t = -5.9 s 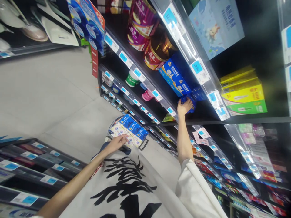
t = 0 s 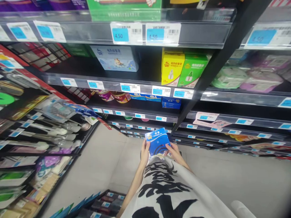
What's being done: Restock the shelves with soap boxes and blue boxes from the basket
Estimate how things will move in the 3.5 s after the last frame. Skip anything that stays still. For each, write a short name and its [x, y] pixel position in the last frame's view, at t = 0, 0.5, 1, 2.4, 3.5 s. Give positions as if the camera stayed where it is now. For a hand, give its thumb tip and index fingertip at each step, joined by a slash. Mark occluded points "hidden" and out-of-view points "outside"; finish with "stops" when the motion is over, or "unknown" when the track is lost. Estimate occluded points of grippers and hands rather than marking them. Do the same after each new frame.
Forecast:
blue box: [158, 142] [175, 153] [184, 153] [169, 105] [171, 102]
left hand: [149, 141]/[148, 136] [168, 153]/[168, 153] [177, 156]/[173, 149] [171, 105]/[170, 104] [175, 100]/[175, 106]
right hand: [165, 145]/[163, 146] [180, 152]/[179, 147] [194, 151]/[192, 146] [182, 152]/[180, 150] [180, 156]/[179, 154]

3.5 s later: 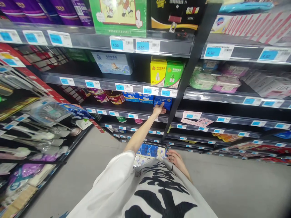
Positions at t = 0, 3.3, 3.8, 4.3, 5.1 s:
blue box: [143, 149] hidden [159, 147] [182, 149] [180, 153]

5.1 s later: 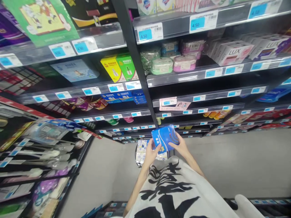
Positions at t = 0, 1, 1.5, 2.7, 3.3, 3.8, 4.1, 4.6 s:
blue box: [165, 139] [169, 150] [167, 151] [131, 98] [132, 96] [132, 97] stops
left hand: [161, 144]/[158, 139] [162, 150]/[160, 140] [161, 144]/[160, 139] [132, 97]/[128, 96] [139, 96]/[136, 95] unknown
right hand: [169, 142]/[171, 132] [171, 146]/[169, 143] unknown

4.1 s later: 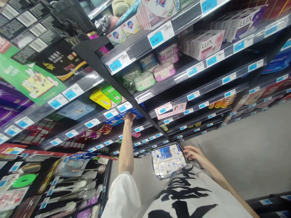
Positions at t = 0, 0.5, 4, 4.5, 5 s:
blue box: [132, 114] [133, 114] [137, 110] stops
blue box: [165, 153] [165, 153] [158, 172] [156, 168] [151, 166]
right hand: [186, 149]/[184, 149] [185, 150]/[183, 149] [156, 185]/[155, 165] unknown

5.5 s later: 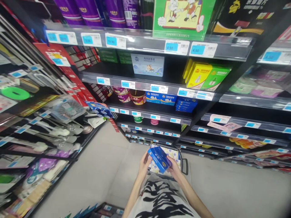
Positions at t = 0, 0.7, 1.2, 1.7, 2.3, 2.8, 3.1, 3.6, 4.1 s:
blue box: [159, 159] [159, 159] [158, 157] [155, 158] [157, 156] [158, 151] [162, 147] [169, 129] [185, 103]
left hand: [151, 157]/[151, 150] [150, 152]/[149, 147] [148, 152]/[150, 148] [151, 155]/[148, 152] [151, 155]/[149, 151] [153, 155]/[148, 155] [156, 155]/[151, 154] [161, 160]/[162, 158] unknown
right hand: [167, 156]/[166, 160] [160, 165]/[156, 175] [160, 165]/[158, 168] [160, 164]/[161, 156] [167, 155]/[168, 155] [163, 156]/[165, 151] [164, 157]/[167, 157] [172, 138]/[175, 140] [190, 103]/[190, 105]

